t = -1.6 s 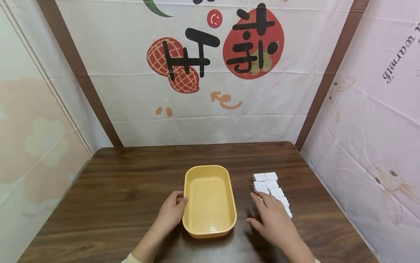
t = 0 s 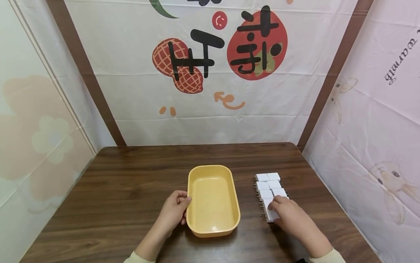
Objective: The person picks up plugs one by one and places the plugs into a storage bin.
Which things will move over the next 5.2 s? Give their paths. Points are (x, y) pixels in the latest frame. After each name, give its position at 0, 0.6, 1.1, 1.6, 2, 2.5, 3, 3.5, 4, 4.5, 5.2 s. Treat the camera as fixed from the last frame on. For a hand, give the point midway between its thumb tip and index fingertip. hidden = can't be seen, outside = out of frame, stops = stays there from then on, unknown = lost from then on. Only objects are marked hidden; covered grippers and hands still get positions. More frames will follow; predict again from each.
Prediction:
white plug adapter: (272, 215) (272, 216) (271, 216) (270, 215) (267, 211) (258, 209) (248, 205) (239, 202) (231, 203) (222, 205) (211, 212)
right hand: (263, 214) (262, 217) (261, 217) (260, 215) (257, 212) (248, 209) (238, 205) (228, 203) (220, 203) (212, 206) (202, 212)

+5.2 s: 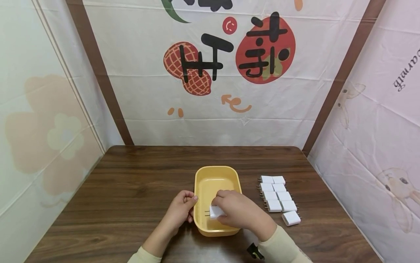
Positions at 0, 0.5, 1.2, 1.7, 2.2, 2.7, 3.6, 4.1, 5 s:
white plug adapter: (217, 212) (213, 216) (209, 218) (209, 219) stops
right hand: (208, 212) (205, 216) (199, 219) (199, 221) (199, 222) (200, 222) (200, 221) (200, 223) (217, 197)

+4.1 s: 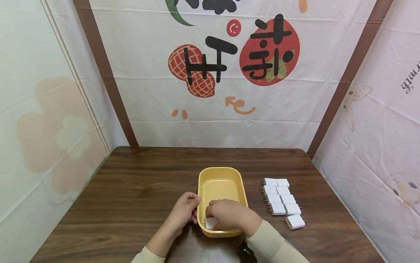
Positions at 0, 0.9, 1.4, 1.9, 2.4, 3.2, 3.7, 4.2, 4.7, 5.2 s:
right hand: (203, 224) (219, 198) (233, 191) (250, 197) (258, 203) (265, 208) (267, 210) (266, 209) (266, 209) (264, 204)

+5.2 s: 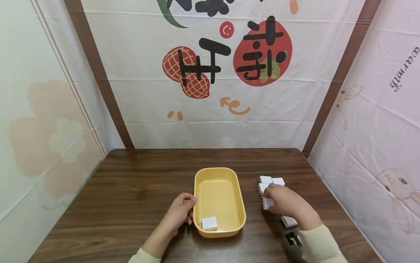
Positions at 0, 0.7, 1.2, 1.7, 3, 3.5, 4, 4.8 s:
white plug adapter: (269, 202) (258, 196) (248, 193) (238, 191) (218, 200) (212, 206) (209, 208) (208, 212)
right hand: (260, 203) (248, 196) (238, 194) (228, 192) (209, 201) (202, 206) (199, 209) (198, 212)

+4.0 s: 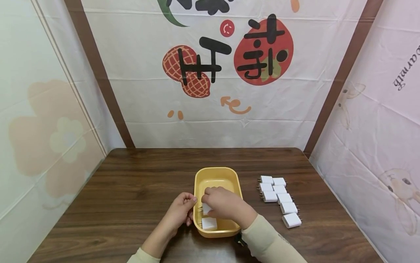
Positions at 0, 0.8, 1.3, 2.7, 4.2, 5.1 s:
right hand: (199, 209) (199, 212) (199, 214) (220, 195) (260, 196) (261, 197)

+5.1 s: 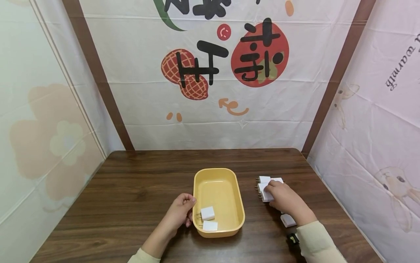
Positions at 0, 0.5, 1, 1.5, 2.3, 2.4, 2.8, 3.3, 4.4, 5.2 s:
white plug adapter: (268, 196) (267, 197) (267, 197) (267, 197) (262, 191) (260, 190) (253, 187) (244, 185) (228, 184) (222, 187)
right hand: (259, 197) (257, 197) (256, 197) (256, 197) (251, 191) (249, 191) (242, 188) (232, 187) (216, 185) (211, 188)

